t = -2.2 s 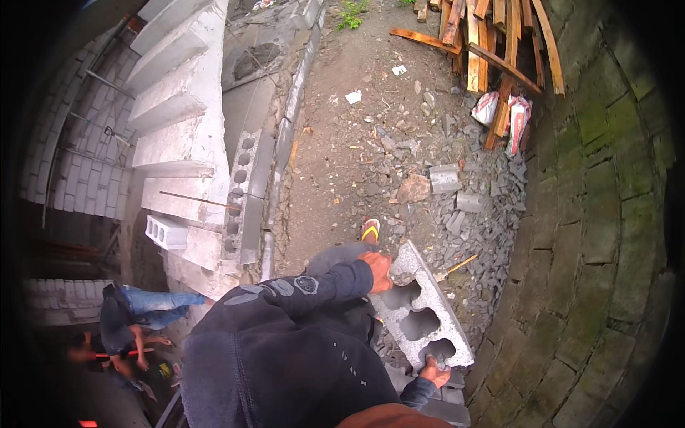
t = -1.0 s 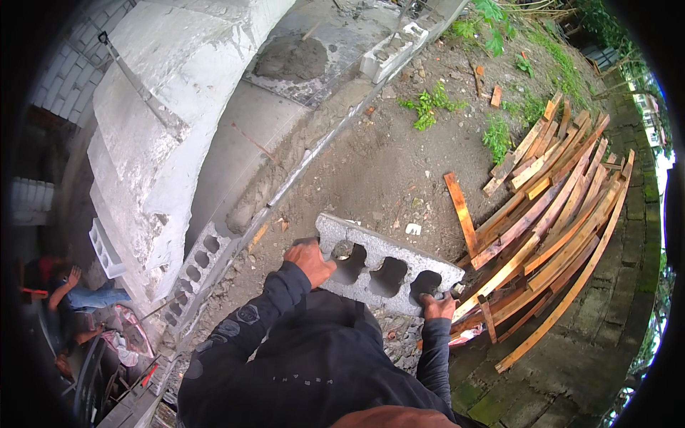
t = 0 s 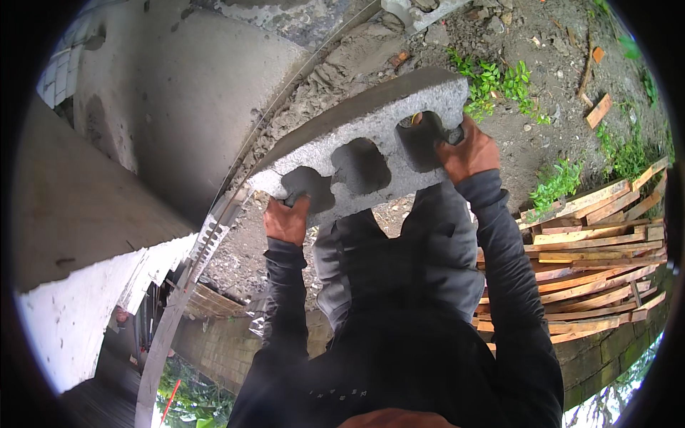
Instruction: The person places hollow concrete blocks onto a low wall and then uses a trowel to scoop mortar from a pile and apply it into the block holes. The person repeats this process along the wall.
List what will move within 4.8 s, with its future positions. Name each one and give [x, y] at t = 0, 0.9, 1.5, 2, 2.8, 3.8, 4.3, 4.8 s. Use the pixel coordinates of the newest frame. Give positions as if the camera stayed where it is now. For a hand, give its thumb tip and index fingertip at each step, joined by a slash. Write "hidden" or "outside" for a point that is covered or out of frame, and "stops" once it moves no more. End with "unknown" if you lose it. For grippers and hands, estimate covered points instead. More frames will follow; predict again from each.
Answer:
light grey hollow concrete block: [359, 155] [356, 68] [356, 59] stops
left hand: [306, 196]/[289, 189] [329, 106]/[318, 117] [325, 93]/[314, 105] [325, 92]/[312, 105] [328, 91]/[312, 102] [333, 93]/[310, 102] [325, 93]/[314, 106] [326, 91]/[314, 105]
right hand: [441, 140]/[462, 112] [399, 41]/[406, 26] [397, 29]/[404, 15] [396, 24]/[408, 8] [398, 25]/[413, 8] stops

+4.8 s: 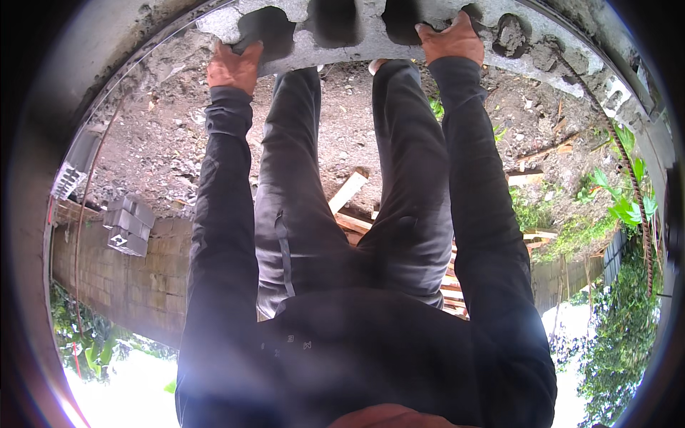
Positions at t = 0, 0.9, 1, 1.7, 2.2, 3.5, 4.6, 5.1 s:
light grey hollow concrete block: [334, 24] [334, 24] [334, 24] [332, 18] [334, 18] [351, 14] [353, 20] [354, 22]
left hand: [260, 44]/[235, 50] [259, 42]/[236, 51] [260, 40]/[236, 49] [262, 47]/[234, 48] [263, 46]/[229, 46] [270, 38]/[251, 40] [276, 37]/[249, 35] [274, 38]/[241, 37]
right hand: [419, 25]/[462, 17] [421, 26]/[461, 15] [421, 25]/[461, 13] [433, 27]/[456, 12] [431, 22]/[456, 9] [447, 19]/[465, 7] stops

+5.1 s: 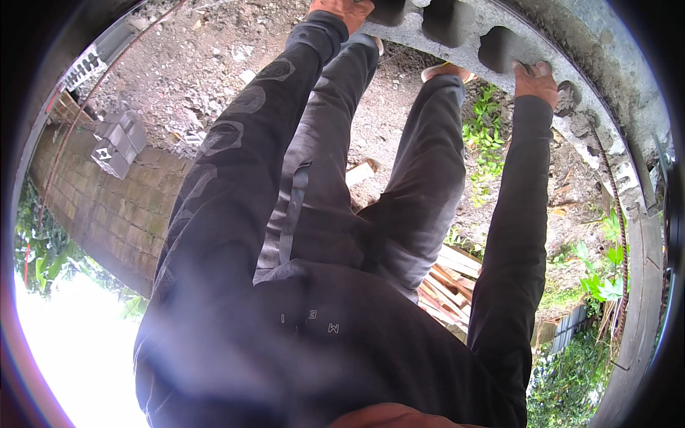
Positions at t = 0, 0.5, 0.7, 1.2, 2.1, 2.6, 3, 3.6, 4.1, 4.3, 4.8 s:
light grey hollow concrete block: [446, 24] [442, 30] [444, 31] [425, 28] stops
left hand: [367, 4]/outside [367, 4]/outside [365, 13]/[337, 1] [354, 9]/outside [237, 218]/[232, 207] [223, 220]/[223, 212] [240, 221]/[242, 214] [221, 214]/[222, 205] [160, 197]/[162, 195] [142, 198]/[143, 195] [139, 181]/[142, 177]
right hand: [516, 61]/[535, 62] [513, 62]/[534, 63] [516, 63]/[533, 62] [425, 194]/[433, 191] [408, 221]/[416, 214] [339, 198]/[350, 192] [292, 172]/[300, 162] [95, 130]/[93, 123] [99, 104]/[98, 99] [101, 97]/[103, 91] [90, 144]/[91, 140]

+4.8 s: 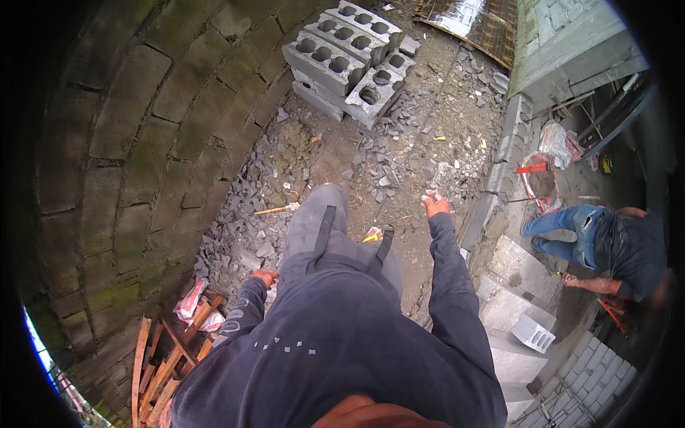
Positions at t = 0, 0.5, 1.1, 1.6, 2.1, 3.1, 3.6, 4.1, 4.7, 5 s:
speckled grey hollow concrete block: [322, 60] [322, 60] [322, 70] [325, 80] [326, 73] [296, 369] outside outside outside outside
broken concrete block piece: [368, 97] [368, 97] [385, 132] [431, 116] [431, 116] [431, 116] hidden hidden hidden hidden
left hand: [278, 280]/[279, 272] [268, 94]/[267, 92] [301, 61]/[289, 57] [296, 68]/[290, 64] [291, 69]/[285, 65] [334, 362]/[350, 356] [334, 425]/[342, 421] outside outside/[360, 424] [361, 425]/[361, 422]
right hand: [422, 197]/[424, 193] [376, 118]/[391, 121] [387, 114]/[394, 125] [349, 89]/[367, 103] [350, 92]/[358, 97] [261, 368]/[250, 369] [274, 416]/[260, 413] outside outside outside

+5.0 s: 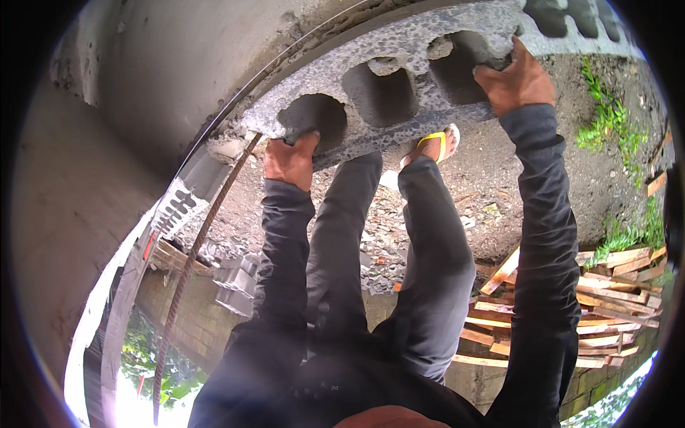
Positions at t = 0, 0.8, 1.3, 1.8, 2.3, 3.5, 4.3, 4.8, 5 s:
speckled grey hollow concrete block: [380, 88] [377, 93] [379, 95] [376, 91] [374, 88] [366, 79] stops
left hand: [316, 135]/[310, 139] [311, 141]/[295, 139] [324, 148]/[303, 149] [312, 137]/[296, 142] [307, 134]/[292, 131] [304, 126]/[287, 122] [305, 126]/[294, 123] [307, 125]/[298, 128] [307, 125]/[300, 130]
right hand: [485, 66]/[511, 36] [465, 64]/[494, 46] [462, 64]/[490, 45] [459, 63]/[496, 38] [462, 63]/[501, 34] [451, 43]/[486, 25] [453, 42]/[484, 17] [455, 42]/[486, 26] [453, 41]/[486, 26]

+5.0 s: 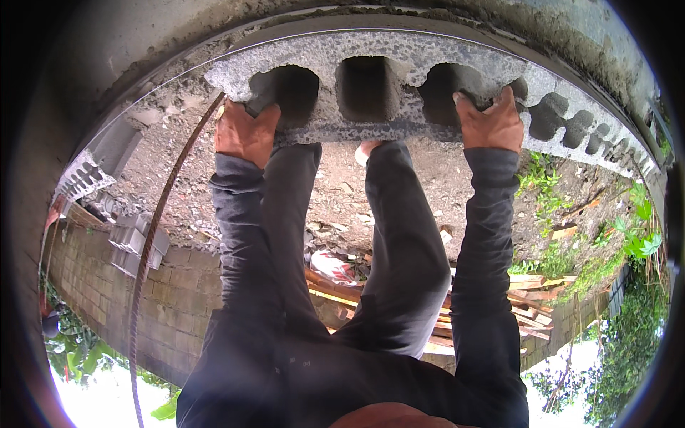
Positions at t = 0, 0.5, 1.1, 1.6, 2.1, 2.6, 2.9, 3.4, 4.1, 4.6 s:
speckled grey hollow concrete block: [366, 87] [367, 86] [376, 81] [384, 80] [384, 80] [377, 81] [367, 83] stops
left hand: [274, 108]/[261, 109] [277, 110]/[261, 111] [279, 105]/[257, 107] [283, 109]/[256, 105] [282, 107]/[256, 105] [289, 94]/[259, 87] [275, 88]/[256, 84] [255, 96]/[259, 78] [264, 93]/[261, 81] [266, 90]/[255, 86]
right hand: [460, 95]/[494, 98] [460, 94]/[496, 99] [462, 90]/[502, 93] [464, 93]/[505, 95] [463, 92]/[506, 94] [459, 94]/[505, 90] [466, 98]/[505, 91] [473, 91]/[504, 87] stops

